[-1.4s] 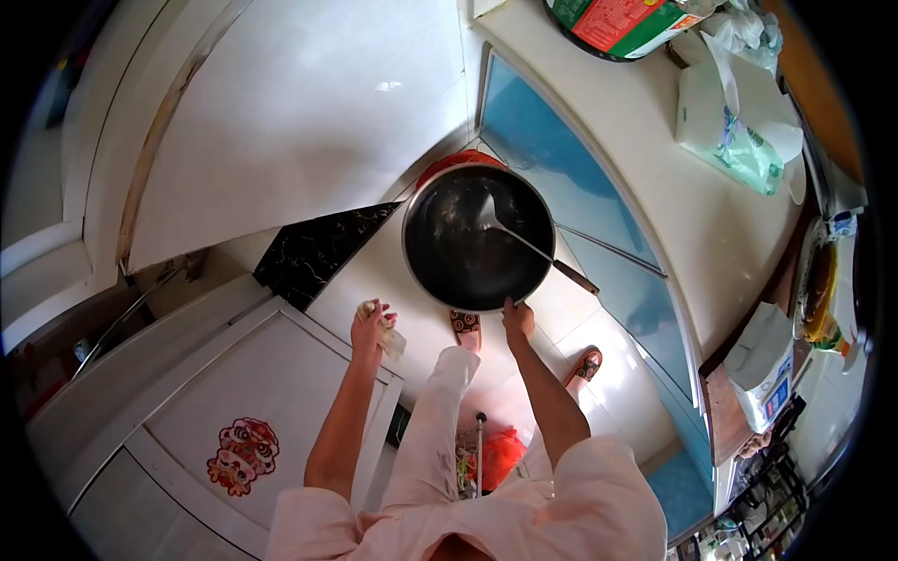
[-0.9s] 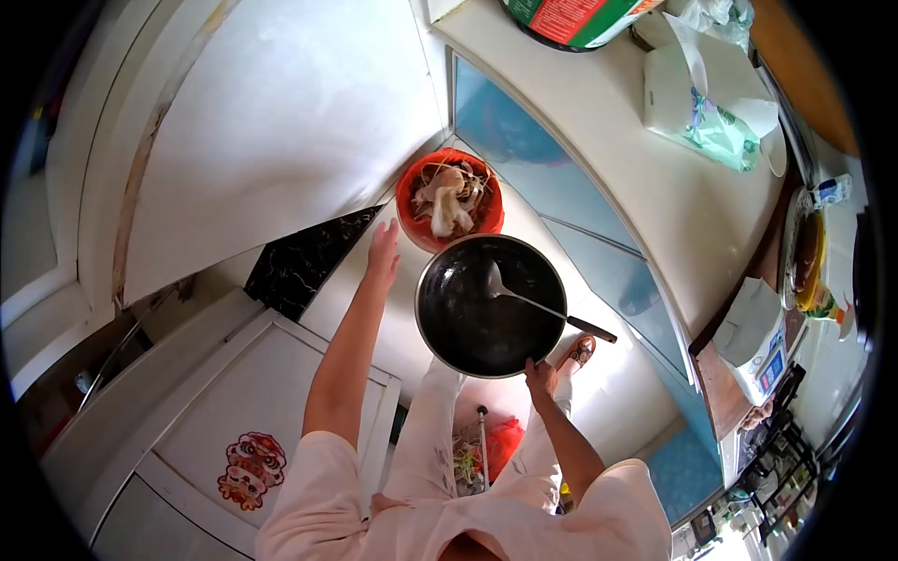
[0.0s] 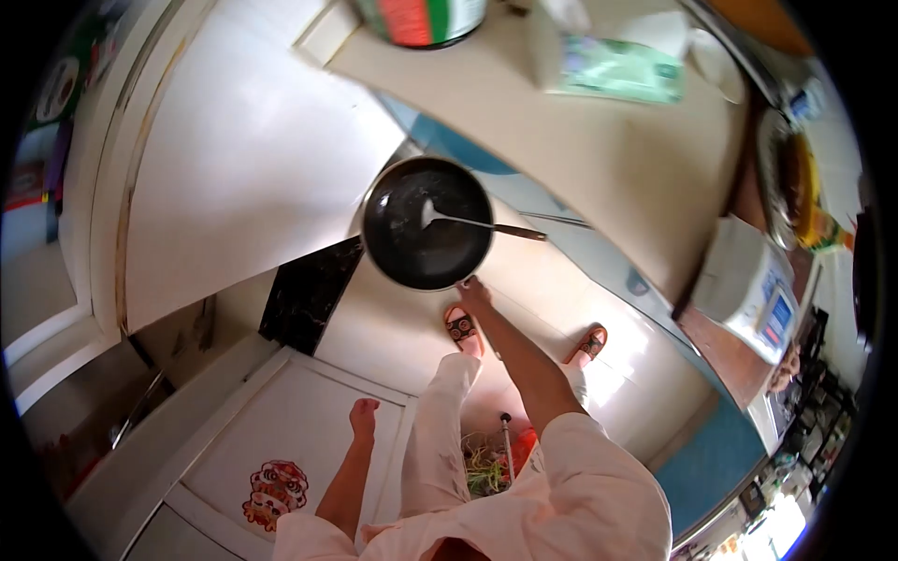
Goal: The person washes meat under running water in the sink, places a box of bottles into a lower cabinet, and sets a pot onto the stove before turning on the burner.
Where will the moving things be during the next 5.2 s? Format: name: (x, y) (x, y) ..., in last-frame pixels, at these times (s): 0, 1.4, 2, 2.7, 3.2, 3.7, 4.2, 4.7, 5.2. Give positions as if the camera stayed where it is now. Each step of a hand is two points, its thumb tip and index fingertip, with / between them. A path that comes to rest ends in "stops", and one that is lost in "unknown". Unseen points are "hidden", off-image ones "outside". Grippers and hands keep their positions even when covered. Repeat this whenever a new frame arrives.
black wok: (427, 223) (777, 501) hidden hidden hidden hidden hidden hidden hidden
pink dishcloth: hidden (755, 465) (731, 545) (717, 551) (704, 539) (700, 538) hidden hidden hidden
left hand: (371, 399)/(373, 401) (747, 486)/(746, 482) (739, 539)/(741, 532) (719, 548)/(717, 547) (708, 538)/(705, 539) (702, 533)/(699, 533) (706, 534)/(704, 531) (704, 539)/(701, 537) (704, 540)/(702, 539)
right hand: (457, 282)/(467, 284) (754, 468)/(759, 459) (728, 552)/(731, 546) (717, 556)/(717, 555) outside (698, 549)/(696, 545) (707, 541)/(706, 538) stops

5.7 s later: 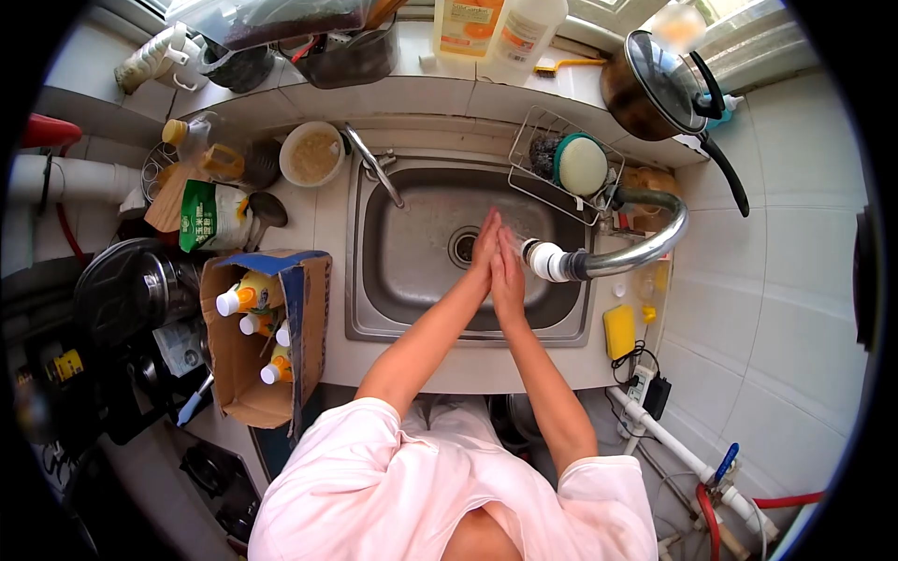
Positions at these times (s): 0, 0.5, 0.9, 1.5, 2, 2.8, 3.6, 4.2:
pink dishcloth: hidden (508, 250) (514, 245) (513, 245) (497, 252) (452, 199) (389, 296) hidden
left hand: (499, 221)/(498, 212) (505, 232)/(509, 237) (512, 227)/(513, 221) (506, 220)/(514, 229) (472, 235)/(483, 237) (369, 269)/(376, 265) (354, 264)/(355, 256) (359, 262)/(360, 255)
right hand: (497, 254)/(501, 233) (532, 257)/(543, 244) (537, 269)/(546, 257) (513, 259)/(523, 248) (520, 238)/(516, 234) (441, 201)/(441, 201) (385, 295)/(383, 284) (380, 295)/(381, 289)

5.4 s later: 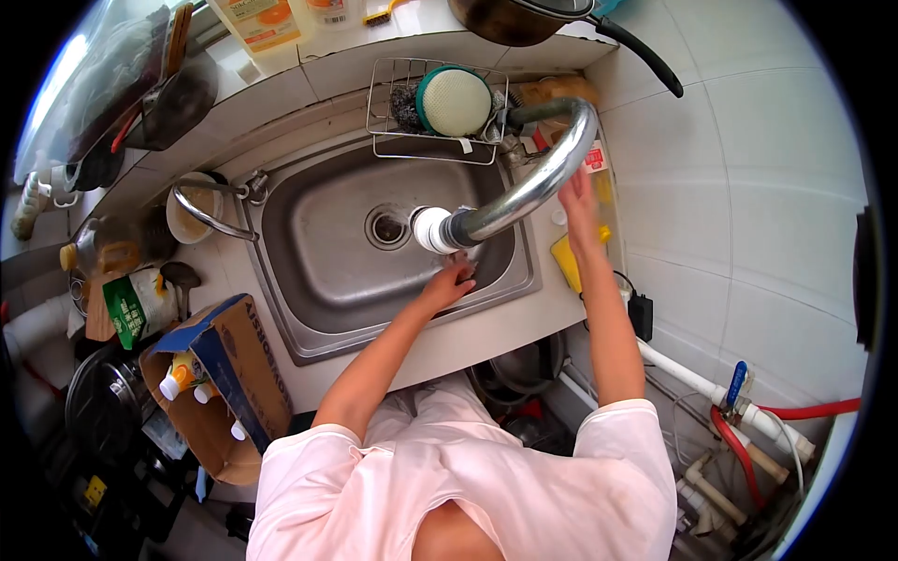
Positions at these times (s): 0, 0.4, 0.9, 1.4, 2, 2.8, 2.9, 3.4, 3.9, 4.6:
pink dishcloth: (464, 264) (450, 266) (457, 272) (462, 278) (285, 250) (424, 158) (362, 171) (322, 198) (285, 226) (378, 269)
left hand: (475, 285)/(470, 270) (383, 280)/(378, 271) (364, 305)/(359, 298) (344, 311)/(342, 303) (305, 317)/(301, 306) (306, 319)/(305, 307) (306, 317)/(305, 307) (312, 319)/(310, 307) (311, 319)/(309, 309) (349, 256)/(370, 248)
right hand: (562, 178)/(574, 164) (455, 244)/(459, 225) (492, 239)/(490, 233) (456, 284)/(461, 273) (282, 256)/(284, 237) (415, 146)/(421, 143) (350, 162)/(355, 156) (457, 143)/(445, 143) (283, 225)/(284, 217) (395, 266)/(387, 252)

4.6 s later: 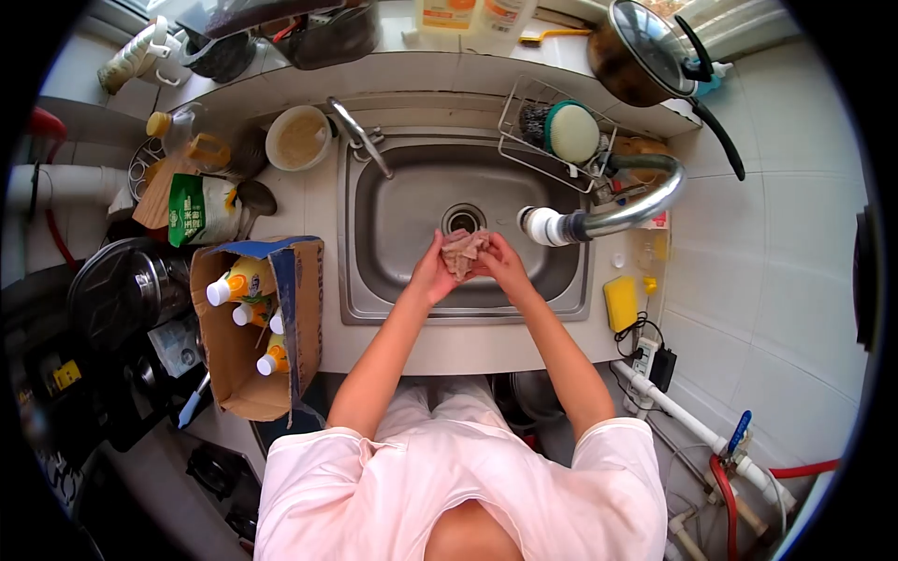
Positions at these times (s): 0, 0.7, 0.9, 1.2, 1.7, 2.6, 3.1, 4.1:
pink dishcloth: (464, 252) (502, 222) hidden hidden hidden (504, 216) (474, 217) (463, 245)
left hand: (443, 232)/(462, 232) (506, 207)/(516, 201) (495, 194)/(501, 186) (506, 202)/(502, 189) (487, 182)/(485, 175) (494, 188)/(507, 197) (460, 179)/(467, 193) (424, 219)/(421, 206)
right hand: (482, 254)/(478, 241) (583, 224)/(588, 203) (503, 221)/(506, 201) (506, 193)/(504, 178) (499, 210)/(505, 188) (586, 222)/(589, 214) (607, 211)/(614, 199) (487, 228)/(481, 229)

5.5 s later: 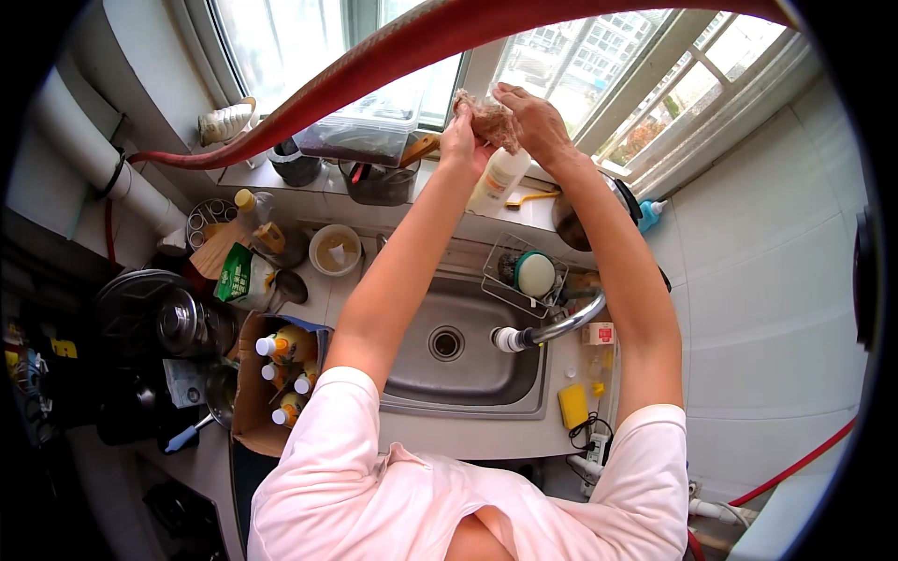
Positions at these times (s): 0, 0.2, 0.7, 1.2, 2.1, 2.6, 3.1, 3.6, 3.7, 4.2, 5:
pink dishcloth: (488, 121) (486, 121) (477, 215) (435, 341) hidden hidden hidden (447, 352) (441, 340) (420, 338) (401, 284)
left hand: (461, 104)/(479, 105) (460, 103)/(478, 103) (469, 205)/(465, 194) (420, 334)/(419, 325) (466, 344)/(469, 339) (455, 342)/(462, 337) (434, 328)/(440, 318) (440, 337)/(445, 328) (434, 326)/(441, 318) (410, 335)/(414, 330) (364, 341)/(362, 333)
right hand: (512, 114)/(498, 89) (504, 123)/(494, 94) (524, 197)/(521, 171) (453, 348)/(450, 339) (471, 335)/(472, 323) (461, 341)/(461, 326) (437, 343)/(436, 326) (448, 318)/(449, 305) (444, 325)/(446, 310) (419, 348)/(423, 332) (397, 276)/(396, 281)

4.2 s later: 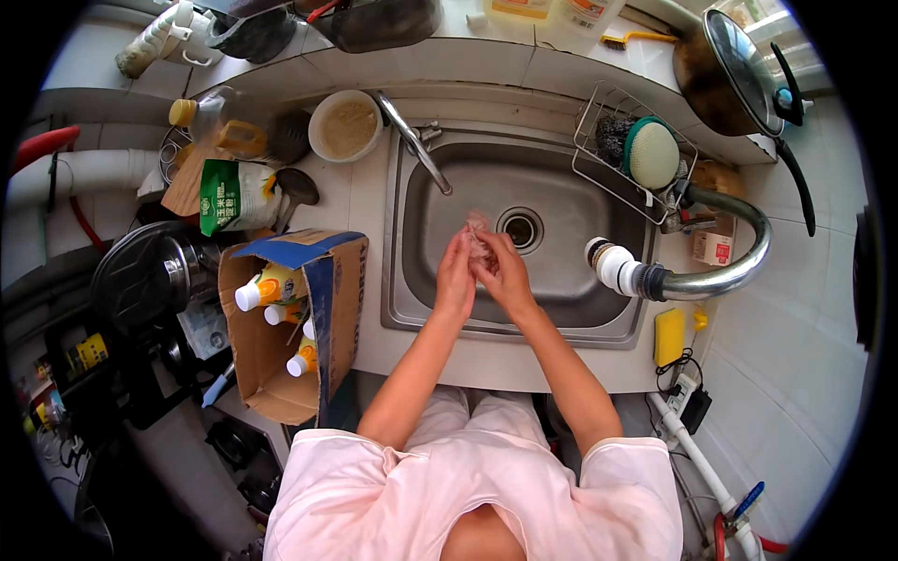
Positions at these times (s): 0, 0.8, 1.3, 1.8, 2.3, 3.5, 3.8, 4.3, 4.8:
pink dishcloth: (477, 243) (450, 157) (436, 180) (577, 164) (593, 170) (574, 187) (513, 172) (434, 263) (488, 289)
left hand: (461, 239)/(470, 228) (390, 258)/(388, 244) (407, 246)/(405, 233) (417, 251)/(418, 239) (413, 255)/(415, 242) (418, 244)/(419, 234) (406, 234)/(407, 223) (396, 246)/(396, 235) (404, 252)/(405, 241)
right hand: (476, 260)/(481, 235) (443, 147)/(443, 154) (434, 182)/(435, 180) (580, 153)/(579, 160) (590, 150)/(590, 150) (579, 180)/(576, 181) (527, 165)/(522, 170) (429, 256)/(429, 252) (490, 298)/(482, 286)

